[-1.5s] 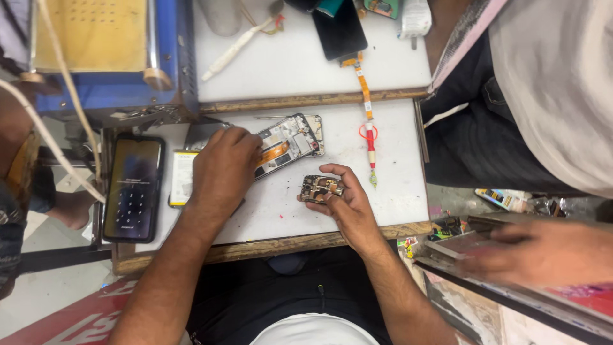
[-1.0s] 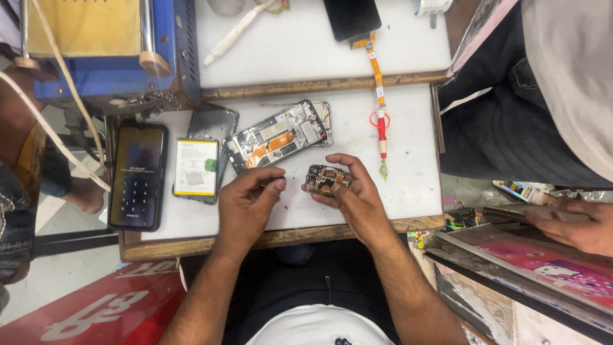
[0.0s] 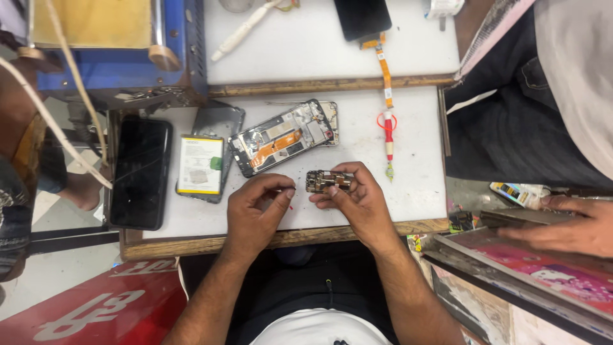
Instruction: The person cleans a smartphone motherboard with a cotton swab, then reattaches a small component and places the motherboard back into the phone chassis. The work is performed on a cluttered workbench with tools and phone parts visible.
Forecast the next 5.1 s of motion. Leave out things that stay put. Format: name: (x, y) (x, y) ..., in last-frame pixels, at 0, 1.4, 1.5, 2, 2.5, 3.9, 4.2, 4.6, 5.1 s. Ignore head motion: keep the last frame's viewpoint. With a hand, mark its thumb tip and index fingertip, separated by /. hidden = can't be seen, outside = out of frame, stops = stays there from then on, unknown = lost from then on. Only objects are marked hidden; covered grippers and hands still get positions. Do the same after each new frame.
smartphone motherboard: (329, 181) (332, 177) (333, 176) (335, 181) (332, 186) (340, 195) stops
tiny black phone component: (293, 187) (296, 193) (297, 192) (303, 188) (310, 184) hidden hidden hidden hidden
left hand: (291, 192)/(290, 183) (293, 198)/(292, 188) (294, 196)/(292, 188) (301, 193)/(300, 183) (306, 190)/(305, 182) (324, 200)/(323, 189) (326, 202)/(325, 189) stops
right hand: (332, 187)/(333, 173) (336, 182)/(336, 172) (338, 180)/(336, 170) (339, 183)/(339, 163) (333, 189)/(340, 177) (333, 199)/(332, 193) (337, 198)/(335, 192) (338, 199)/(337, 191) (338, 202)/(340, 190)

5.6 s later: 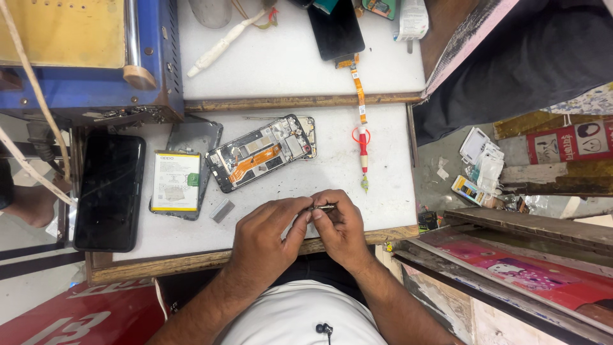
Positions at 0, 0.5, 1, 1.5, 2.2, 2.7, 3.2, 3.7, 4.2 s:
smartphone motherboard: (322, 206) (323, 197) (321, 206) (325, 214) (328, 207) (324, 193) (325, 184) (321, 188) (325, 192)
left hand: (307, 217)/(306, 203) (309, 209)/(304, 192) (304, 214)/(303, 201) (309, 222)/(308, 211) (313, 215)/(311, 203) (251, 161)/(244, 151) (263, 187)/(264, 178) (290, 208)/(290, 196) (305, 201)/(305, 192)
right hand: (316, 212)/(318, 205) (321, 201)/(320, 193) (313, 210)/(315, 200) (316, 216)/(318, 208) (321, 209)/(320, 203) (332, 182)/(326, 180) (333, 179)/(331, 160) (320, 195)/(327, 165) (319, 190)/(336, 171)

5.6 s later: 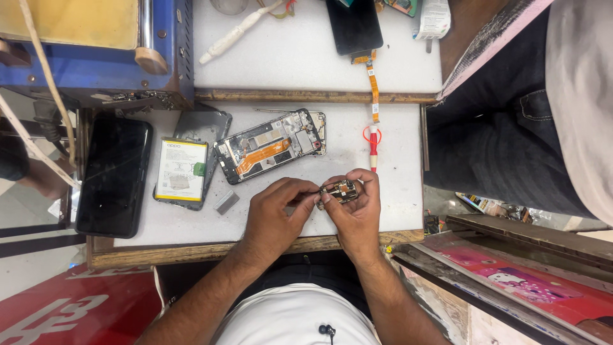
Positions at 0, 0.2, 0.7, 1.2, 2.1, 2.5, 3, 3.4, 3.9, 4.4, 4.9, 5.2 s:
smartphone motherboard: (339, 192) (340, 192) (347, 195) (344, 193) (344, 195) (337, 190) (347, 195) (352, 201) (332, 187) (335, 184) (334, 183) (330, 185)
left hand: (316, 200)/(315, 188) (318, 204)/(317, 190) (321, 206)/(323, 191) (320, 205)/(322, 189) (320, 205)/(323, 189) (317, 195)/(316, 180) (325, 204)/(326, 187) (331, 210)/(333, 196) (304, 188)/(306, 174) (217, 160)/(212, 144) (243, 161)/(245, 148) (265, 170)/(272, 159)
right hand: (326, 195)/(348, 176) (329, 197)/(351, 179) (333, 199)/(357, 182) (331, 196)/(350, 173) (330, 199)/(347, 184) (327, 195)/(335, 178) (333, 197)/(347, 184) (341, 201)/(354, 190) (337, 190)/(348, 158) (349, 184)/(351, 159) (347, 184)/(348, 160) (343, 187)/(345, 162)

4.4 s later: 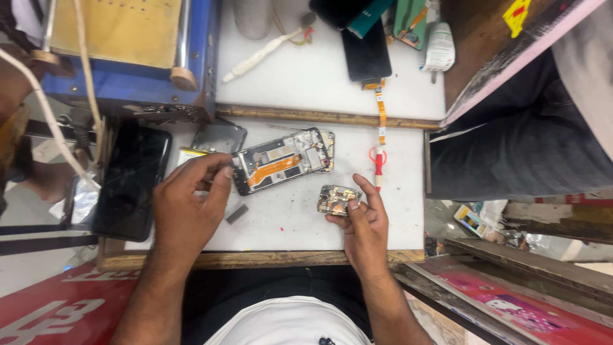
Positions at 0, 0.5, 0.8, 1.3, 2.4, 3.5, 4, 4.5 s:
left hand: (229, 171)/(226, 156) (254, 173)/(256, 161) (273, 183)/(280, 173) (268, 181)/(278, 169) (307, 211)/(311, 195) (315, 211)/(314, 193) (321, 213)/(324, 204) (325, 211)/(327, 202)
right hand: (352, 201)/(355, 177) (351, 201)/(353, 178) (347, 204)/(350, 179) (346, 203)/(347, 180) (325, 210)/(342, 181) (325, 213)/(347, 188) (332, 212)/(352, 190) (335, 212)/(356, 190)

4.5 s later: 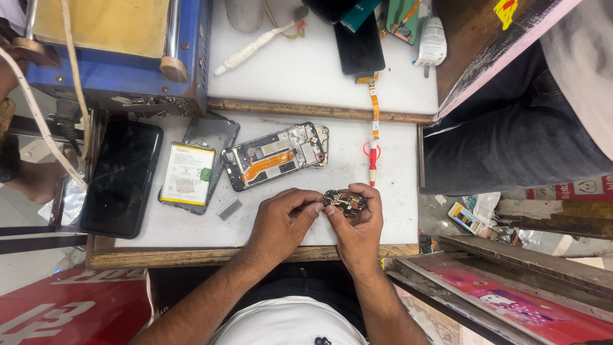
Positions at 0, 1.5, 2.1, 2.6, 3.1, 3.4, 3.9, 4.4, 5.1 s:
smartphone motherboard: (344, 201) (341, 207) (322, 193) (325, 192) (316, 190) (316, 195) (314, 208) stops
left hand: (319, 208)/(321, 199) (314, 212)/(317, 205) (302, 202)/(302, 198) (304, 200)/(305, 197) (296, 213)/(284, 171) (304, 216)/(298, 178) (307, 227)/(308, 189) (237, 165)/(242, 150) (293, 182)/(299, 177)
right hand: (330, 208)/(350, 187) (328, 213)/(344, 193) (345, 196)/(348, 173) (345, 189)/(339, 193) (336, 193)/(329, 197) (340, 196)/(325, 198) (380, 200)/(379, 185) (423, 203)/(423, 188) (338, 219)/(333, 209)

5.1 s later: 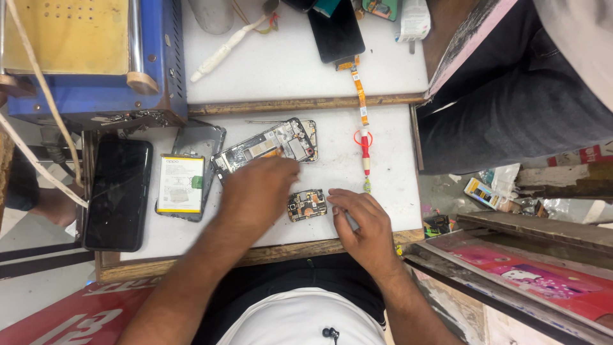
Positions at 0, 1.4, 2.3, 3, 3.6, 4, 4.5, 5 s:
smartphone motherboard: (307, 205) (307, 205) (311, 204) (276, 187) (246, 171) (244, 179) (266, 190) (302, 188)
open phone chassis with orange flex cable: (264, 150) (289, 153) (368, 198) (364, 200) (323, 211) (305, 235) (310, 228) (315, 224)
left hand: (290, 177)/(295, 172) (286, 193)/(264, 145) (307, 227)/(308, 192) (266, 188)/(267, 172) (226, 180)/(231, 162) (222, 185)/(223, 170) (243, 198)/(246, 182) (279, 186)/(288, 175)
right hand: (339, 210)/(333, 200) (359, 212)/(345, 195) (415, 181)/(372, 152) (408, 183)/(360, 159) (363, 176)/(307, 170) (312, 226)/(279, 209) (336, 189)/(288, 187) (350, 182)/(293, 189)

